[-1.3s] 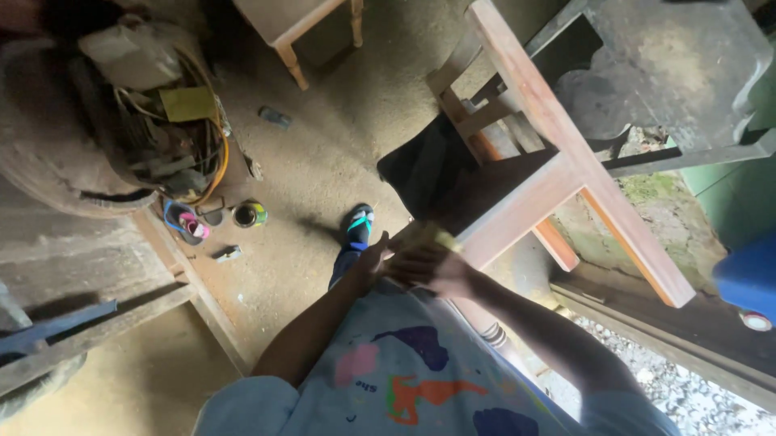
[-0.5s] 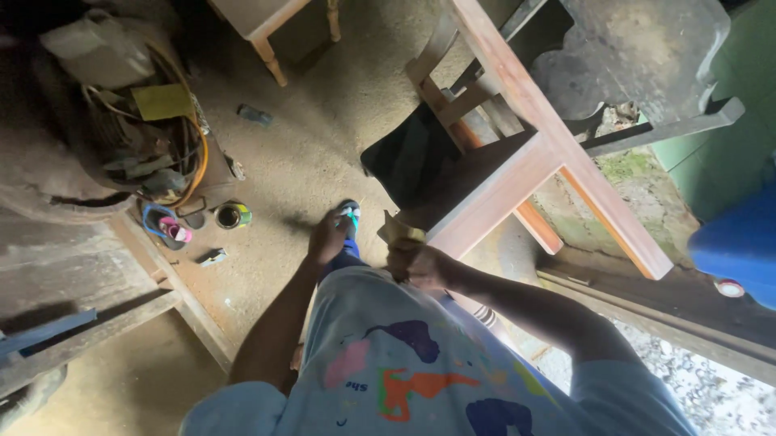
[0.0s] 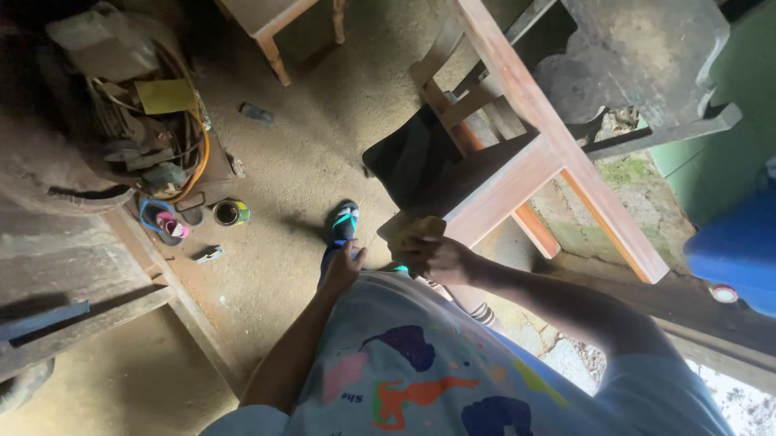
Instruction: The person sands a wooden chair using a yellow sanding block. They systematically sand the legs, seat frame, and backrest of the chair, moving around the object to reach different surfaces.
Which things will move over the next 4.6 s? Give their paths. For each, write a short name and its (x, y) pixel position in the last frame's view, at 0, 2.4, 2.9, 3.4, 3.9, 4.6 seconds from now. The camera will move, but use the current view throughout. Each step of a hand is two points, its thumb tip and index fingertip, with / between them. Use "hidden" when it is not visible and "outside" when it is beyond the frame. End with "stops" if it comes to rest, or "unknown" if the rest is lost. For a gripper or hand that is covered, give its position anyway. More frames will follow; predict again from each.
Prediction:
yellow sandpaper piece: (418, 234) (504, 175) (473, 189) (483, 204) (425, 224) (377, 235)
left hand: (368, 250)/(360, 242) (434, 223)/(430, 207) (455, 229)/(466, 206) (436, 244)/(447, 231) (395, 255)/(392, 240) (384, 257)/(381, 238)
right hand: (412, 262)/(416, 263) (503, 196)/(506, 169) (477, 211)/(494, 178) (470, 223)/(480, 194) (433, 237)/(430, 216) (466, 185)/(472, 170)

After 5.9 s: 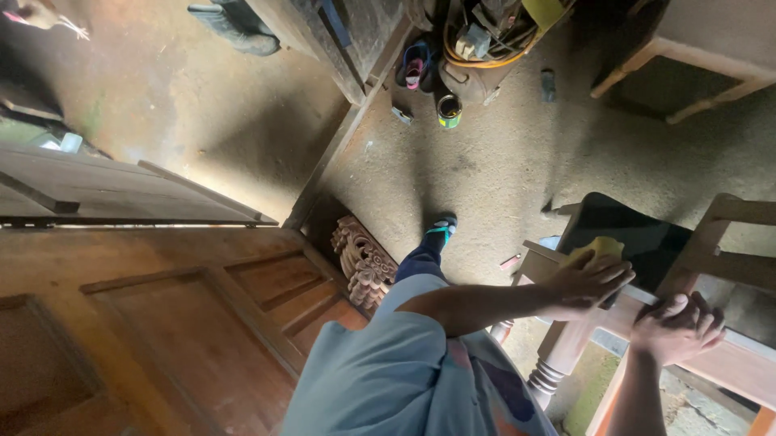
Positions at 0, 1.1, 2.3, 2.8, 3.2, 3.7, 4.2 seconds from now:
yellow sandpaper piece: (594, 257) (594, 245) (583, 254) (618, 253) (608, 258) (604, 257) (536, 250)
left hand: (601, 298)/(631, 277) (596, 297)/(630, 278) (609, 281)/(626, 268) (614, 287)/(642, 277) (590, 290)/(613, 273) (590, 310)/(640, 302) (521, 270)/(547, 252)
right hand: (689, 300)/(687, 295) (685, 287)/(683, 286) (664, 298)/(681, 286) (686, 291)/(683, 293) (690, 292)/(687, 290) (732, 326)/(741, 314) (699, 316)/(720, 315)

